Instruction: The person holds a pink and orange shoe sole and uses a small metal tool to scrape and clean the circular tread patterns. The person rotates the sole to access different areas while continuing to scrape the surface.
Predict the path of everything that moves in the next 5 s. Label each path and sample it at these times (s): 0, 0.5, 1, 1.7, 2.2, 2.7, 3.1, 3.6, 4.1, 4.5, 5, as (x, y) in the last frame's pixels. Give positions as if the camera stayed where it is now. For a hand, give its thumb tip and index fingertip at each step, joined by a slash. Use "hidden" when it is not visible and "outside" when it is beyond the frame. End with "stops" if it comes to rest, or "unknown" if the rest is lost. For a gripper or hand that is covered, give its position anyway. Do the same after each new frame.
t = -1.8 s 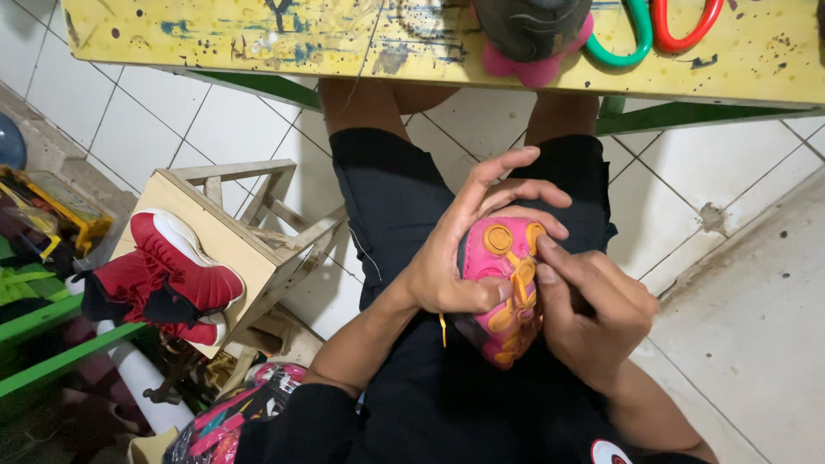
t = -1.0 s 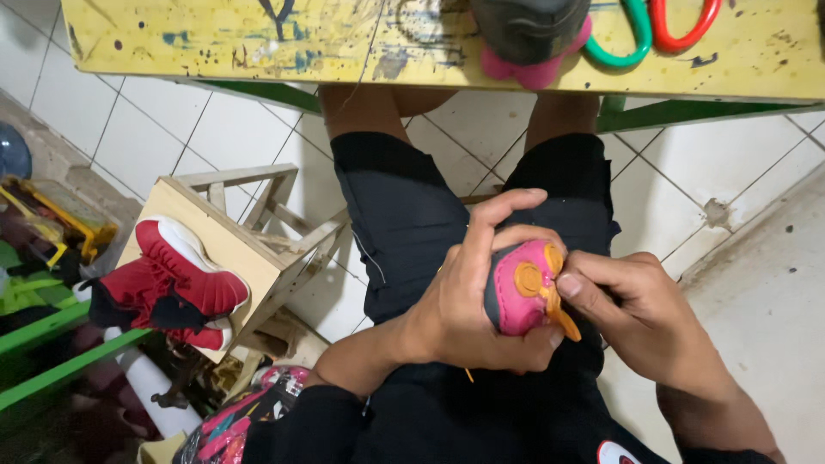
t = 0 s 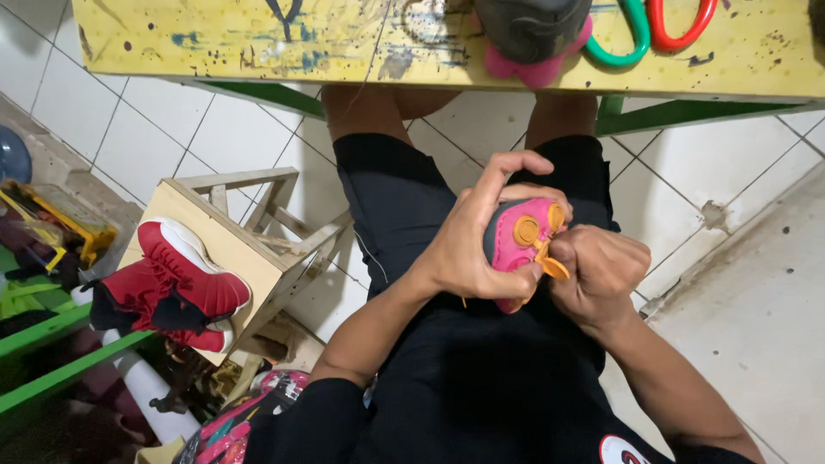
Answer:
pink and orange soled shoe: (523, 245) (507, 240) stops
left hand: (536, 274)/(545, 173) (520, 258)/(516, 166) (530, 261)/(516, 169) (532, 264)/(522, 178) (528, 261)/(520, 180) (530, 262)/(520, 183) (529, 260)/(520, 184) (528, 261)/(500, 180) (530, 257)/(501, 176) (532, 258)/(505, 176) (529, 261)/(510, 183)
right hand: (564, 246)/(567, 261) (554, 240)/(554, 253) (551, 231)/(546, 244) (553, 231)/(556, 248) (541, 228)/(552, 236) (542, 236)/(553, 234) (548, 233)/(565, 241) (539, 228)/(531, 238) (544, 223)/(538, 241) (542, 222)/(545, 242) (543, 228)/(561, 235)

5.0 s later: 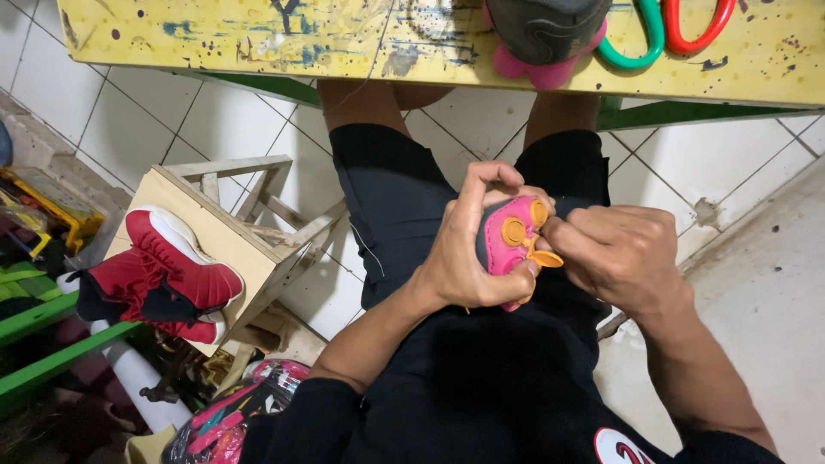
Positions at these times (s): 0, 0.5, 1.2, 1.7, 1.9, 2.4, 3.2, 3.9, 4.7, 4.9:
right hand: (547, 233)/(564, 240) (554, 229)/(560, 243) (557, 247)/(557, 255) (555, 254)/(585, 264) (559, 254)/(587, 270) (560, 252)/(578, 269) (546, 251)/(587, 264) (542, 241)/(565, 258) (534, 258)/(580, 268) (538, 245)/(587, 264)

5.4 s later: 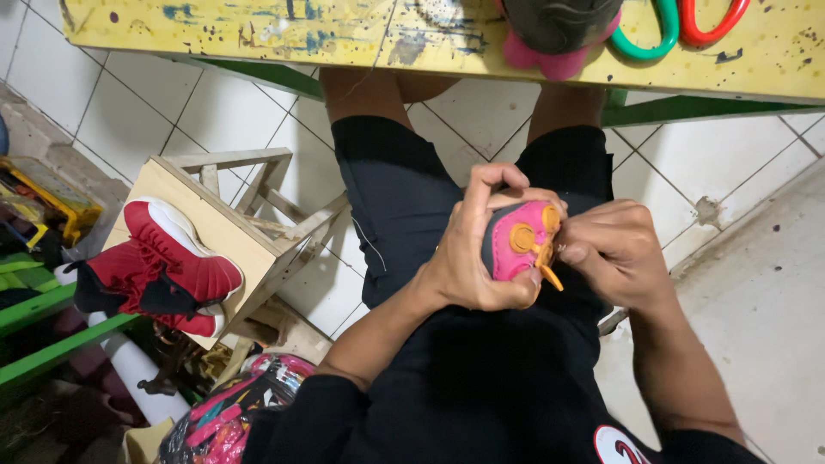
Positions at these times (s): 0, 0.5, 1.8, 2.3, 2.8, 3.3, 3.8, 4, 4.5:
small metal awl with wooden handle: hidden hidden hidden hidden hidden (595, 279) (587, 268) (597, 262) (642, 241)
left hand: (536, 271)/(521, 189) (537, 269)/(519, 190) (541, 250)/(526, 170) (541, 268)/(527, 183) (533, 273)/(518, 191) (544, 269)/(515, 187) (544, 260)/(526, 173) (555, 253)/(537, 170) (581, 259)/(573, 169)
right hand: (569, 248)/(582, 261) (580, 247)/(560, 233) (594, 230)/(549, 210) (586, 230)/(568, 213) (561, 263)/(548, 257) (537, 316)/(552, 249) (546, 230)/(536, 223) (555, 239)/(547, 220) (585, 237)/(584, 224)

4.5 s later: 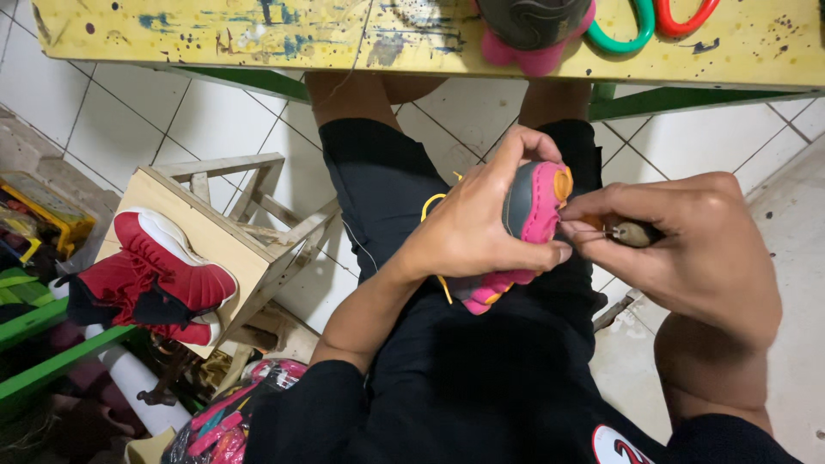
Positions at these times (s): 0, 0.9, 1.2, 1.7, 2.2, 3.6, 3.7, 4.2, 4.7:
pink and orange soled shoe: (518, 232) (509, 232) (502, 233) (482, 232) (475, 229) (490, 215) (491, 216) (490, 212) (496, 223)
small metal awl with wooden handle: (624, 233) (594, 225) (587, 235) (529, 265) (526, 262) hidden hidden hidden hidden
left hand: (563, 253)/(553, 163) (538, 245)/(537, 168) (525, 257)/(527, 166) (502, 223)/(515, 156) (489, 246)/(495, 160) (516, 225)/(517, 144) (519, 226)/(522, 144) (516, 221)/(520, 141) (525, 246)/(535, 163)
right hand: (567, 231)/(566, 218) (544, 217)/(547, 210) (542, 221)/(541, 227) (497, 239)/(502, 230) (511, 248)/(497, 225) (515, 211)/(501, 192) (525, 207)/(505, 191) (549, 193)/(500, 188) (557, 219)/(542, 213)

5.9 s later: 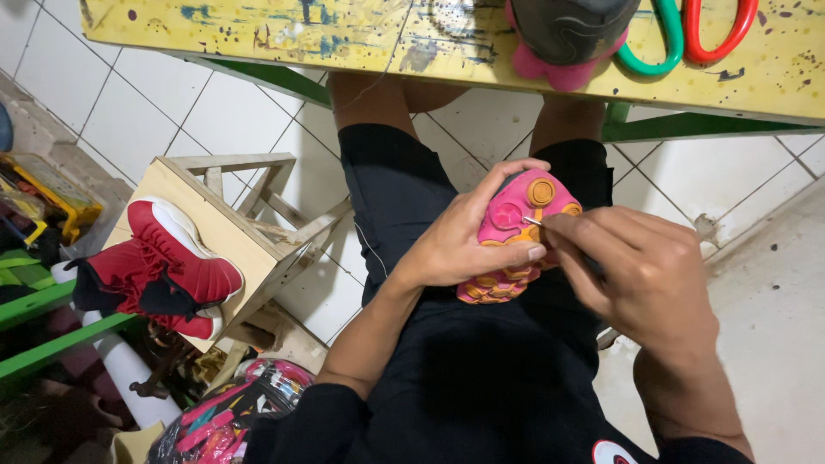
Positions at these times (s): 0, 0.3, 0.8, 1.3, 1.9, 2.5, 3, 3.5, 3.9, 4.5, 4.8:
pink and orange soled shoe: (516, 232) (515, 230) (521, 230) (523, 232) (513, 232) (511, 232) (509, 230) (513, 228) (509, 224) stops
small metal awl with wooden handle: (544, 226) (542, 223) (534, 235) (535, 238) (527, 234) (529, 234) (560, 236) (531, 226) hidden hidden hidden
left hand: (544, 253)/(544, 171) (544, 249)/(542, 166) (544, 255)/(549, 170) (549, 262)/(552, 173) (536, 253)/(538, 171) (538, 250)/(535, 172) (544, 255)/(535, 173) (533, 251)/(525, 165) (527, 247)/(509, 163) (523, 237)/(498, 150) (529, 241)/(504, 154)
right hand: (552, 231)/(551, 228) (548, 230)/(550, 225) (552, 244)/(541, 231) (552, 245)/(561, 246) (538, 234)/(535, 231) (538, 232)/(538, 232) (551, 238)/(543, 232) (551, 236)/(537, 221) (539, 233)/(525, 216) (540, 216)/(510, 212) (542, 217)/(521, 205)

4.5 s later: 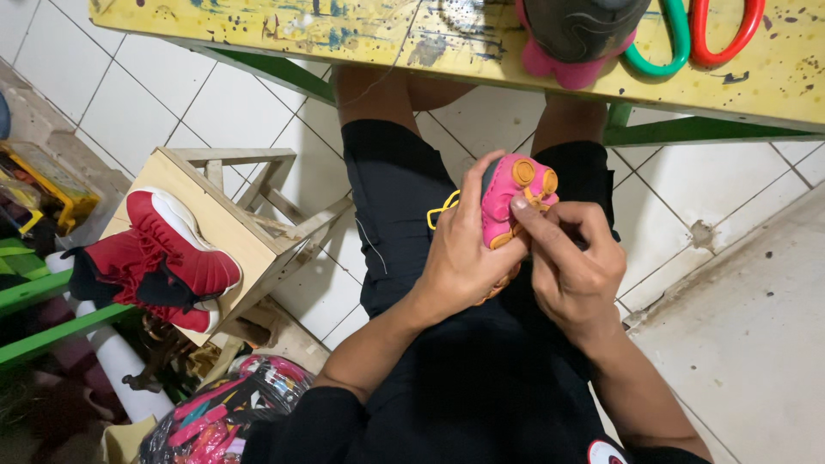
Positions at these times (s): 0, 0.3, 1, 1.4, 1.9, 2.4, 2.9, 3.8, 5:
left hand: (526, 234)/(504, 147) (532, 238)/(510, 151) (530, 240)/(511, 150) (538, 240)/(514, 152) (543, 231)/(515, 157) (544, 230)/(515, 156) (545, 233)/(516, 158) (530, 249)/(521, 153) (538, 240)/(522, 155)
right hand: (544, 214)/(515, 208) (546, 214)/(525, 201) (550, 217)/(519, 211) (554, 210)/(526, 203) (554, 221)/(543, 207) (550, 223)/(532, 203) (573, 220)/(533, 203) (536, 245)/(515, 240) (556, 229)/(524, 220)

